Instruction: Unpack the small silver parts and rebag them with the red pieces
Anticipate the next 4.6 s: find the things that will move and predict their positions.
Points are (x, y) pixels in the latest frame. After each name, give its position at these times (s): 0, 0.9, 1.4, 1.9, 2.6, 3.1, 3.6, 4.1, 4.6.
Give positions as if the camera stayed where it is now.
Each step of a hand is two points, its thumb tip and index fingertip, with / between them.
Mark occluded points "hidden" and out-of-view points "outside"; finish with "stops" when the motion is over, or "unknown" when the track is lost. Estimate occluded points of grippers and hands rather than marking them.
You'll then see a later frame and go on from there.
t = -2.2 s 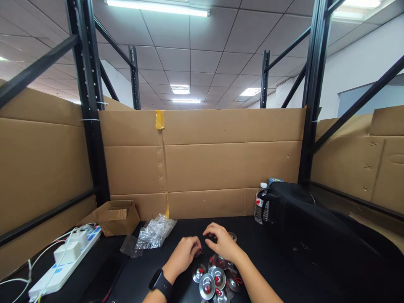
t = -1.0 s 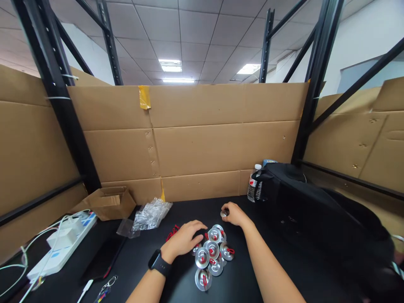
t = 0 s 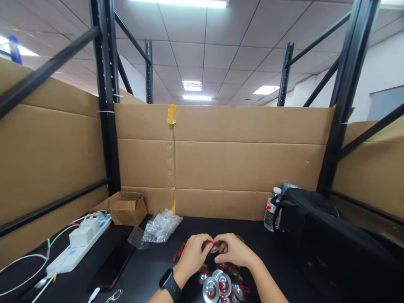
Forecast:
silver metal disc: (215, 247) (209, 231) (214, 232) (238, 239) (238, 240) (238, 241) (238, 241) hidden hidden
silver metal disc: (203, 274) (203, 274) (203, 274) (203, 274) (207, 272) (209, 239) (207, 233) (223, 231) hidden
small red piece: (213, 244) (209, 230) (206, 234) hidden hidden hidden hidden hidden hidden
small red piece: hidden (204, 273) (204, 273) (204, 273) (207, 251) (208, 238) (199, 238) (191, 238) hidden
left hand: (212, 244)/(215, 247) (210, 236)/(208, 235) (200, 238)/(201, 238) (201, 265)/(204, 254) (210, 268)/(211, 269) (207, 237)/(208, 236) (206, 238)/(209, 238) (187, 244)/(192, 243) (207, 271)/(212, 258)
right hand: (217, 261)/(212, 248) (209, 234)/(206, 224) (211, 238)/(212, 226) (241, 248)/(237, 236) (232, 242)/(230, 238) (206, 247)/(204, 246) (209, 232)/(202, 233) (218, 233)/(220, 228) (232, 242)/(231, 235)

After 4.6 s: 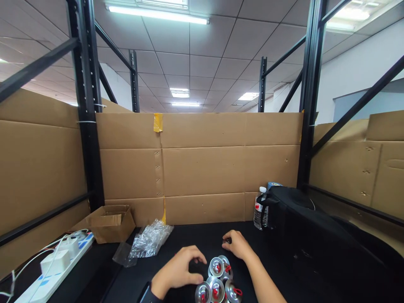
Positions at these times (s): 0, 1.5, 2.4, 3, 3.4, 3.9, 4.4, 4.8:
silver metal disc: hidden (201, 242) (225, 237) (226, 243) (228, 244) stops
silver metal disc: hidden (213, 296) (213, 296) (213, 296) (213, 296) (208, 293) (201, 276) (200, 249)
small red piece: hidden (200, 242) (178, 259) hidden hidden hidden hidden hidden
small red piece: hidden hidden (212, 298) (212, 298) (212, 298) (207, 287) (202, 278) (199, 249)
left hand: (199, 279)/(204, 265) (199, 238)/(199, 244) (173, 263)/(176, 261) (207, 284)/(212, 271) (216, 288)/(218, 275) (215, 299)/(217, 290) (201, 276)/(202, 277) (198, 247)/(200, 247)
right hand: (225, 245)/(223, 238) (198, 256)/(196, 239) (226, 243)/(222, 233) (229, 250)/(226, 242) (229, 248)/(227, 242) (228, 246)/(226, 240) (220, 246)/(216, 240) (199, 258)/(196, 242)

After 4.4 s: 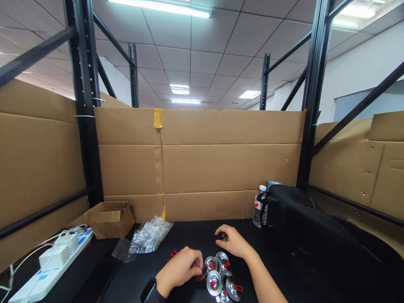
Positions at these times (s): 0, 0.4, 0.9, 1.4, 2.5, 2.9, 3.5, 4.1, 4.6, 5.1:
silver metal disc: (200, 273) (200, 246) (199, 243) (214, 231) hidden hidden hidden hidden hidden hidden
silver metal disc: (214, 283) (214, 283) (214, 283) (214, 283) (216, 284) (216, 284) (207, 236) (226, 241) hidden hidden
silver metal disc: hidden hidden hidden (211, 266) (211, 266) (211, 266) (211, 266) (211, 266) (212, 269) (201, 241)
small red piece: (201, 274) (198, 246) (198, 244) (185, 249) hidden hidden hidden hidden hidden hidden
small red piece: (213, 285) (213, 285) (213, 285) (213, 285) (215, 285) (207, 267) (196, 244) hidden hidden hidden
small red piece: hidden hidden hidden hidden hidden hidden (211, 267) (211, 267) (212, 271) (205, 243)
left hand: (201, 273)/(201, 273) (198, 244)/(199, 245) (200, 246)/(196, 246) (181, 252)/(184, 253) (215, 288)/(216, 285) (217, 283)/(216, 286) (193, 246)/(195, 248) (206, 267)/(212, 265) (209, 270)/(211, 273) (200, 241)/(202, 243)
right hand: (219, 244)/(216, 237) (198, 255)/(195, 240) (199, 258)/(197, 239) (215, 243)/(211, 228) (224, 243)/(221, 233) (220, 239)/(216, 231) (205, 248)/(204, 230) (226, 251)/(223, 237) (223, 243)/(220, 231) (202, 251)/(198, 234)

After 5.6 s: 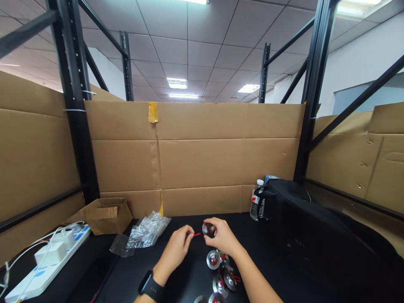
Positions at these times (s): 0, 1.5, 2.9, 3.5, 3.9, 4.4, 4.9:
silver metal disc: (213, 259) (204, 239) (224, 235) hidden hidden hidden hidden
silver metal disc: hidden hidden (221, 252) (206, 258) (200, 241) (200, 234) (211, 224)
small red piece: hidden hidden hidden hidden (201, 235) (204, 236) (190, 231)
left hand: (193, 233)/(194, 238) (201, 242)/(204, 245) (215, 268)/(229, 259) (209, 254)/(210, 257) (199, 236)/(202, 234) (199, 235)/(199, 233) (188, 235)/(188, 233)
right hand: (208, 238)/(204, 223) (205, 245)/(202, 230) (225, 235)/(223, 230) (219, 237)/(216, 229) (201, 252)/(200, 240) (199, 242)/(197, 230) (211, 235)/(206, 222)

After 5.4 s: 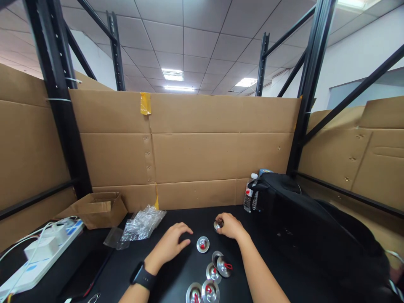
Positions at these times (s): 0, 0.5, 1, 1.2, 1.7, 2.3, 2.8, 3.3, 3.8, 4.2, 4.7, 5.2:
silver metal disc: (203, 244) (198, 246) (200, 228) (200, 229) (218, 225) hidden hidden hidden hidden hidden hidden hidden
silver metal disc: (194, 294) (194, 294) (194, 294) (194, 294) (194, 294) (195, 287) (193, 236) (193, 227) (218, 224) (217, 226) (218, 225) hidden
silver metal disc: (210, 292) (210, 292) (210, 292) (210, 292) (210, 292) (210, 292) (210, 292) (210, 292) (210, 292) (210, 292) (206, 281) (191, 240)
small red piece: (203, 245) (197, 247) (198, 234) (198, 229) (175, 239) hidden hidden hidden hidden hidden hidden hidden
small red piece: (196, 297) (196, 297) (196, 297) (196, 297) (196, 297) (199, 286) (195, 232) (198, 227) (174, 238) hidden hidden hidden
small red piece: (209, 290) (209, 290) (209, 290) (209, 290) (209, 290) (209, 290) (209, 290) (209, 290) (209, 290) (209, 290) (199, 259) (191, 232)
left hand: (188, 242)/(193, 237) (196, 246)/(199, 252) (198, 230)/(199, 231) (197, 229)/(199, 230) (176, 242)/(179, 240) (200, 293)/(200, 285) (192, 230)/(194, 232) (191, 232)/(194, 232) (169, 238)/(173, 237) (181, 248)/(183, 245) (210, 281)/(212, 278) (192, 235)/(194, 233)
right hand: (220, 233)/(216, 222) (211, 230)/(208, 222) (195, 241)/(194, 227) (199, 243)/(196, 225) (217, 234)/(217, 222) (212, 229)/(211, 221) (192, 244)/(190, 234) (194, 234)/(191, 223) (221, 231)/(218, 222) (220, 231)/(217, 223) (219, 230)/(217, 221) (193, 251)/(192, 239)

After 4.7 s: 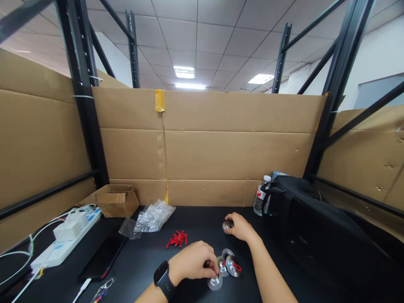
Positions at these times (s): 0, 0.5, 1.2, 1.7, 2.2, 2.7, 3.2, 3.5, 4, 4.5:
silver metal disc: (215, 280) (201, 237) (202, 225) (225, 218) (228, 226) hidden hidden hidden hidden hidden
silver metal disc: (222, 267) (222, 267) (222, 267) (222, 267) (220, 266) (221, 264) (207, 234) (206, 224) (213, 222) (227, 225)
small red piece: (208, 257) (200, 230) (206, 225) (185, 234) hidden hidden hidden hidden hidden hidden
small red piece: hidden hidden hidden hidden hidden hidden (211, 226) (208, 224) (201, 228) hidden
left hand: (219, 280)/(221, 277) (201, 232)/(203, 230) (200, 228)/(201, 227) (187, 237)/(190, 236) (223, 281)/(226, 270) (222, 266)/(226, 263) (203, 240)/(213, 232) (201, 231)/(205, 221) (194, 229)/(198, 224) (202, 244)/(209, 234)
right hand: (228, 230)/(226, 221) (201, 248)/(200, 236) (201, 236)/(198, 223) (226, 227)/(222, 217) (229, 233)/(226, 223) (222, 228)/(219, 216) (208, 244)/(205, 231) (206, 234)/(206, 224) (212, 231)/(212, 220) (227, 233)/(227, 222)

